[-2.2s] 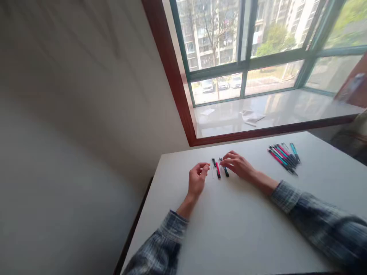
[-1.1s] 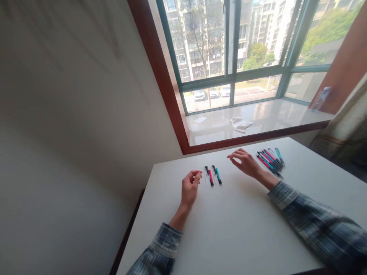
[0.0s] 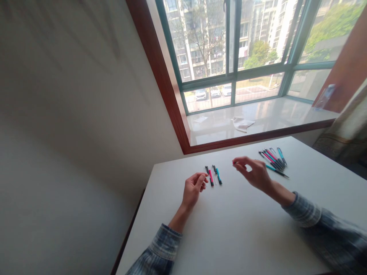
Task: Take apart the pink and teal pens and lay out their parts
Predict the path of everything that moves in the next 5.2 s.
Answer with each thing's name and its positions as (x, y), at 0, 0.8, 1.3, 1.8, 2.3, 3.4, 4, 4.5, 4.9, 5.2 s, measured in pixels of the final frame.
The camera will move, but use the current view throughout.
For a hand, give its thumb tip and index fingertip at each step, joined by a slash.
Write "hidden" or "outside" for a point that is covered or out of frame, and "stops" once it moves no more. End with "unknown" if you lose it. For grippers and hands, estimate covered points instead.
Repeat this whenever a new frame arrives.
pink pen barrel: (241, 165) (214, 185) (214, 185) (213, 183) (213, 184) (211, 181) (208, 179) stops
small silver pen tip: hidden (227, 177) (225, 179) (223, 175) (223, 176) hidden (219, 165) stops
black pen grip: hidden (222, 180) (220, 182) (217, 179) (218, 179) (215, 177) (212, 175) stops
left hand: (206, 175)/(209, 176) (218, 186)/(220, 185) (216, 185)/(218, 194) (213, 182)/(218, 188) (213, 182)/(218, 190) (210, 180)/(215, 188) (209, 178)/(214, 185) (206, 177)/(211, 183) stops
right hand: (236, 165)/(233, 164) (228, 172)/(238, 182) (224, 175)/(232, 184) (224, 176)/(220, 175) (224, 175)/(221, 176) (230, 182)/(229, 184) (220, 163)/(219, 165) (220, 164)/(218, 164) (226, 160)/(225, 157) (228, 169)/(232, 175)

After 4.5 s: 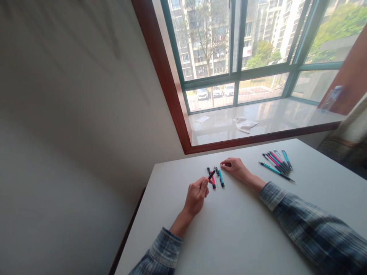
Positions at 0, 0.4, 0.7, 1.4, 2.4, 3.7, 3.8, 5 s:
pink pen barrel: (209, 179) (208, 179) (209, 180) (217, 188) (216, 185) (214, 184) (210, 181) (206, 178)
black pen grip: (212, 174) (211, 174) (213, 176) (223, 186) (221, 182) (220, 179) (215, 176) (211, 172)
left hand: (208, 179)/(213, 186) (209, 179)/(211, 184) (210, 180)/(212, 185) (220, 188)/(221, 194) (217, 186)/(218, 193) (215, 184)/(217, 191) (210, 181)/(212, 187) (206, 180)/(210, 184)
right hand: (222, 165)/(220, 166) (229, 162)/(228, 159) (231, 171)/(235, 178) (223, 180)/(228, 187) (224, 182)/(222, 181) (226, 177)/(224, 175) (228, 175)/(226, 176) (230, 167)/(228, 172)

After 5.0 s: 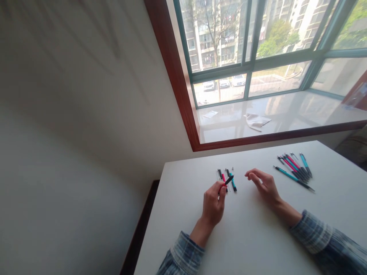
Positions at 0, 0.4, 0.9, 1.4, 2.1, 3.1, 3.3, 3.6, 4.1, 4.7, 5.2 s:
pink pen barrel: (224, 185) (224, 184) (228, 185) (230, 184) (227, 178) (228, 184) (219, 179) (210, 174) (209, 174) (212, 173) (212, 174)
black pen grip: (229, 180) (227, 176) (234, 178) (235, 177) (233, 172) (247, 166) (248, 171) (248, 173) (237, 169) stops
thin white ink refill: hidden hidden hidden hidden hidden hidden (221, 169) (212, 164) (211, 165) (214, 165) (214, 166)
left hand: (224, 187)/(228, 191) (222, 186)/(228, 188) (229, 186)/(232, 185) (231, 185)/(234, 184) (228, 178)/(233, 184) (232, 180)/(236, 188) (222, 174)/(226, 182) (213, 168)/(216, 175) stops
right hand: (250, 174)/(246, 179) (249, 169)/(245, 175) (240, 185)/(244, 185) (237, 175)/(240, 180) (235, 173)/(231, 162) (246, 166)/(245, 160) (245, 173)/(242, 170) (247, 178)/(242, 169) (242, 175)/(237, 155) (240, 174)/(236, 154) (240, 175)/(235, 157)

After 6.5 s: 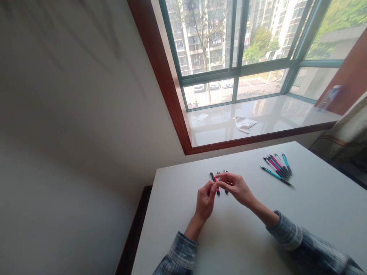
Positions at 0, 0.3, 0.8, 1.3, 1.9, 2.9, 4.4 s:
thin white ink refill: (217, 181) (218, 184) (220, 189) (227, 184) (217, 180) (239, 195) (231, 187)
left hand: (216, 184)/(218, 193) (215, 185)/(217, 193) (221, 189)/(224, 195) stops
right hand: (218, 183)/(215, 181) (235, 168)/(233, 167) (223, 186)/(221, 189) (232, 175)/(232, 177) (221, 187)/(220, 190) (251, 196)/(253, 200) (233, 190)/(235, 193)

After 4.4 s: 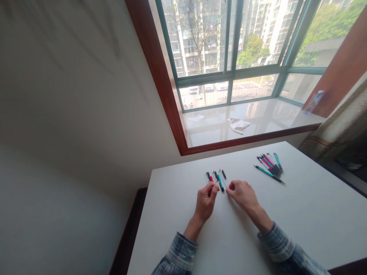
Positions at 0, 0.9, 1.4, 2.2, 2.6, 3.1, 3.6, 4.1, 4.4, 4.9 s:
pink pen barrel: (211, 190) (211, 190) (210, 191) (212, 194) (209, 190) (208, 188) (208, 188) (208, 187) (208, 187) (207, 183)
left hand: (217, 186)/(219, 193) (217, 186)/(219, 194) (217, 186)/(218, 194) (220, 190)/(222, 190) (219, 189)/(218, 182) (217, 186)/(216, 182) (216, 186)/(215, 181) (215, 185)/(215, 181) (215, 185)/(215, 181) (207, 183)/(210, 177)
right hand: (228, 188)/(230, 191) (227, 188)/(229, 191) (236, 180)/(234, 181) (221, 190)/(217, 189) (223, 181)/(221, 178) (223, 176)/(220, 172) (226, 174)/(225, 173) (229, 184)/(227, 186) stops

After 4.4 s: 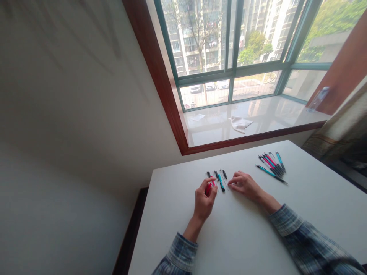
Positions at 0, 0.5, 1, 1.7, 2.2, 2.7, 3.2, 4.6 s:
pink pen barrel: (209, 188) (209, 183) (211, 183) (216, 184) (224, 182) (230, 172) (238, 176) (230, 182)
left hand: (216, 185)/(216, 181) (208, 183)/(211, 177) (210, 182)/(211, 180) (211, 181)/(209, 182) (222, 187)/(218, 187) (217, 185)/(215, 185) stops
right hand: (230, 185)/(228, 187) (228, 185)/(227, 187) (228, 185)/(227, 187) (223, 188)/(223, 188) (231, 176)/(229, 178) (237, 173)/(237, 174) (239, 180)/(241, 181) (232, 185)/(229, 184)

